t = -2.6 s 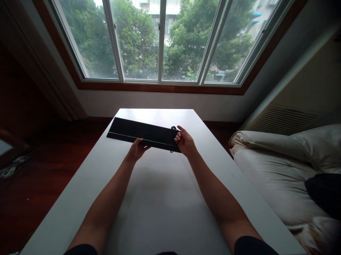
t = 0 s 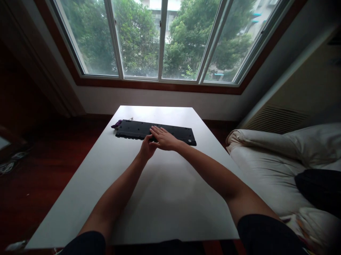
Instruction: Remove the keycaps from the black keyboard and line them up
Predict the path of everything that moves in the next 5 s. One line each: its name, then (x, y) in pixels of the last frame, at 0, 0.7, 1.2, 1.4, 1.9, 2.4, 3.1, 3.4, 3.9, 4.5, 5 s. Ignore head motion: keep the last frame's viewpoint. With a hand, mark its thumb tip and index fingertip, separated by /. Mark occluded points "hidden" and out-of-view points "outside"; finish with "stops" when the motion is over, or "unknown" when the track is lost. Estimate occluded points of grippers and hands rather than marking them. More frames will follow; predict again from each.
black wired keyboard: (156, 133) (150, 134) (150, 130) (154, 132) (152, 133) (161, 129) (160, 144) stops
left hand: (153, 136)/(155, 135) (147, 134)/(151, 132) (145, 129)/(149, 129) (148, 131)/(151, 131) (145, 130)/(146, 131) (141, 128)/(146, 131) (129, 136)/(124, 133) (131, 139)/(127, 136) (130, 140)/(127, 138) (126, 123)/(126, 121) (128, 124)/(127, 125)
right hand: (150, 141)/(149, 126) (153, 140)/(150, 129) (171, 156)/(167, 155) (177, 150)/(177, 150) (180, 146)/(184, 134) (190, 136)/(191, 136) (184, 139)/(183, 143) (183, 139)/(183, 144) (180, 137)/(180, 138) (188, 133)/(185, 137) (188, 132)/(185, 137)

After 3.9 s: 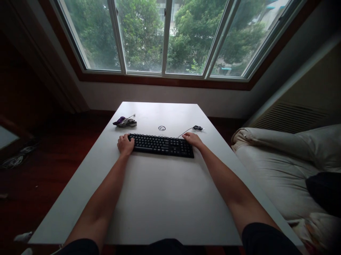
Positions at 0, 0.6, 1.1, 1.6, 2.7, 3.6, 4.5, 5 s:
thin toothbrush: (127, 120) (128, 117) (129, 119) (130, 118) (150, 136) (149, 137) (145, 135) (142, 135)
left hand: (131, 138)/(129, 135) (128, 119)/(128, 118) (129, 121)/(129, 122) (127, 119)/(127, 118) (127, 143)/(125, 138) (133, 145)/(130, 139) stops
right hand: (183, 135)/(183, 136) (193, 132)/(189, 136) (193, 131)/(189, 135) (194, 132)/(191, 135) (152, 137)/(151, 139) (151, 139)/(150, 138) (147, 136)/(147, 137) (144, 137)/(145, 139)

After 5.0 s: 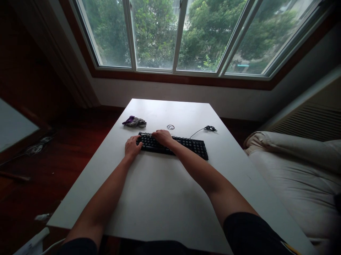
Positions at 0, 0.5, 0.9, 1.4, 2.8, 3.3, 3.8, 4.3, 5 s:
thin toothbrush: (153, 134) (169, 136) (155, 134) (181, 138) (179, 138) (200, 141) (206, 140) (211, 142) (208, 142)
left hand: (141, 142)/(141, 136) (143, 141)/(142, 136) (146, 143)/(142, 136) (145, 142)/(143, 136) (164, 151)/(166, 144) (164, 152)/(167, 143) (162, 151)/(165, 143) (144, 137)/(144, 135) (142, 138)/(143, 134)
right hand: (154, 136)/(155, 138) (170, 136)/(169, 137) (157, 136)/(157, 137) (182, 139)/(180, 140) (183, 139)/(178, 137) (202, 142)/(197, 141) (207, 142)/(202, 140) (213, 142)/(209, 142) (209, 141)/(208, 143)

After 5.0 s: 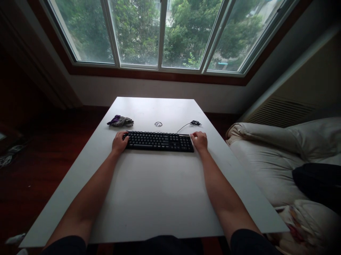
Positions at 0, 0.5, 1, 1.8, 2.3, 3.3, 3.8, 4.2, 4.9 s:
thin toothbrush: (192, 135) (191, 135) (193, 135) (186, 135) (180, 134) (180, 133) (183, 133) (178, 133) (163, 133)
right hand: (193, 135)/(193, 137) (192, 135)/(192, 137) (194, 135)/(194, 138) (186, 135)/(186, 136) (179, 135)/(178, 135) (181, 134)/(179, 134) (182, 133)/(181, 133) (178, 132)/(176, 132) (164, 132)/(162, 133)

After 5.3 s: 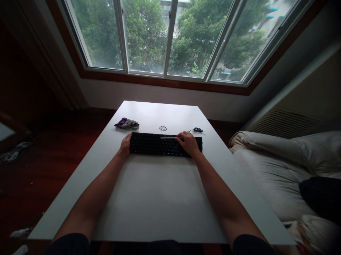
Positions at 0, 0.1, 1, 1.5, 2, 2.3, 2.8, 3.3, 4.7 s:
thin toothbrush: (175, 138) (171, 139) (167, 132) (160, 138) (159, 134) (153, 137) (147, 137) (147, 136) (152, 136)
right hand: (176, 137)/(177, 138) (172, 139)/(173, 139) (167, 135)/(166, 135) (162, 138)/(162, 138) (159, 136)/(160, 136) (154, 138)/(155, 138) (149, 137)/(149, 137) (147, 138)/(148, 138) (152, 138)/(153, 139)

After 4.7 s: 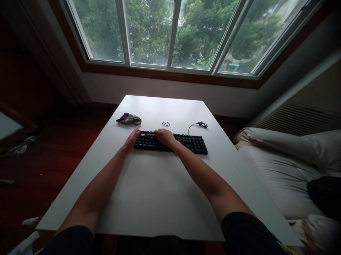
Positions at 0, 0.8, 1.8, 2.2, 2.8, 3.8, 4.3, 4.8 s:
thin toothbrush: (154, 132) (154, 132) (159, 130) (156, 128) (161, 128) (155, 127) (170, 130) (167, 129)
right hand: (155, 135)/(156, 135) (156, 134)/(153, 135) (161, 133)/(158, 132) (157, 130)/(154, 130) (163, 130)/(160, 130) (158, 130)/(154, 130) (172, 131)/(169, 131) (171, 131)/(166, 131)

